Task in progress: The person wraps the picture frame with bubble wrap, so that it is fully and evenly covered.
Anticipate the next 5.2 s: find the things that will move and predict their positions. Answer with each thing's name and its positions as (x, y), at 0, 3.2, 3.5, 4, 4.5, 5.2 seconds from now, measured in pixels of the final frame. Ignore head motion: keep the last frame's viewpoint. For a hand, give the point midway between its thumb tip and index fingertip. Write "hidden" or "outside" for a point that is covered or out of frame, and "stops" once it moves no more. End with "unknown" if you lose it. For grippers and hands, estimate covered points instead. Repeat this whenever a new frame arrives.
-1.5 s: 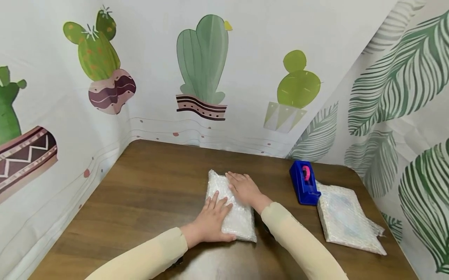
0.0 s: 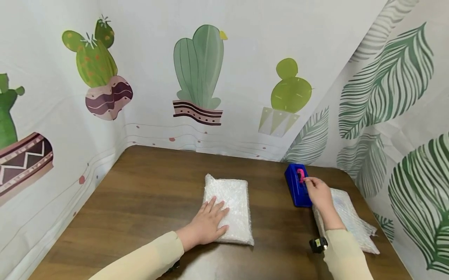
strip of clear tape: (304, 179) (317, 167) (318, 184) (313, 209) (311, 220) (308, 220)
right hand: (307, 181) (332, 167) (335, 196) (326, 237) (313, 248) (307, 248)

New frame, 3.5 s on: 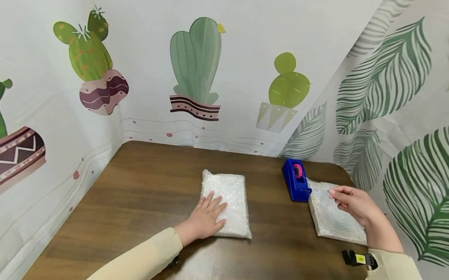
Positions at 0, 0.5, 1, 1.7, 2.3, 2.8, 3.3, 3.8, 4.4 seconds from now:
strip of clear tape: (315, 180) (311, 204) (308, 214) (304, 215) stops
right hand: (332, 192) (322, 231) (309, 242) (303, 242) unknown

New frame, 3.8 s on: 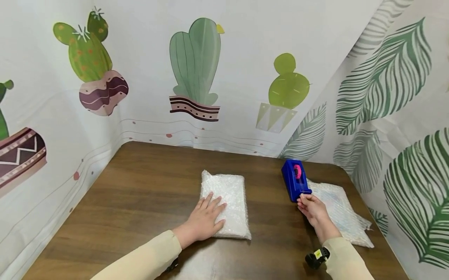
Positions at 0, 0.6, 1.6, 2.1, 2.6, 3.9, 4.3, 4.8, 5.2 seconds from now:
strip of clear tape: (304, 218) (303, 219) (247, 184) (243, 184) (227, 190) (221, 200) (222, 198) (225, 196) hidden
left hand: (225, 214) (225, 212) (226, 213) (219, 211) (213, 201) stops
right hand: (301, 198) (299, 196) (242, 177) (228, 181) (223, 193) (216, 210) (223, 201) (234, 187) (234, 189)

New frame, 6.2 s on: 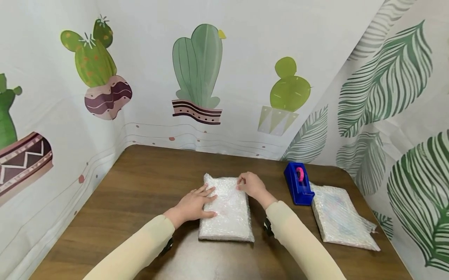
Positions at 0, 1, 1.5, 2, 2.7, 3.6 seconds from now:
left hand: (217, 207) (217, 207) (216, 206) (217, 205) (206, 201) (205, 222)
right hand: (239, 187) (210, 181) (211, 180) (213, 179) (254, 202) (247, 220)

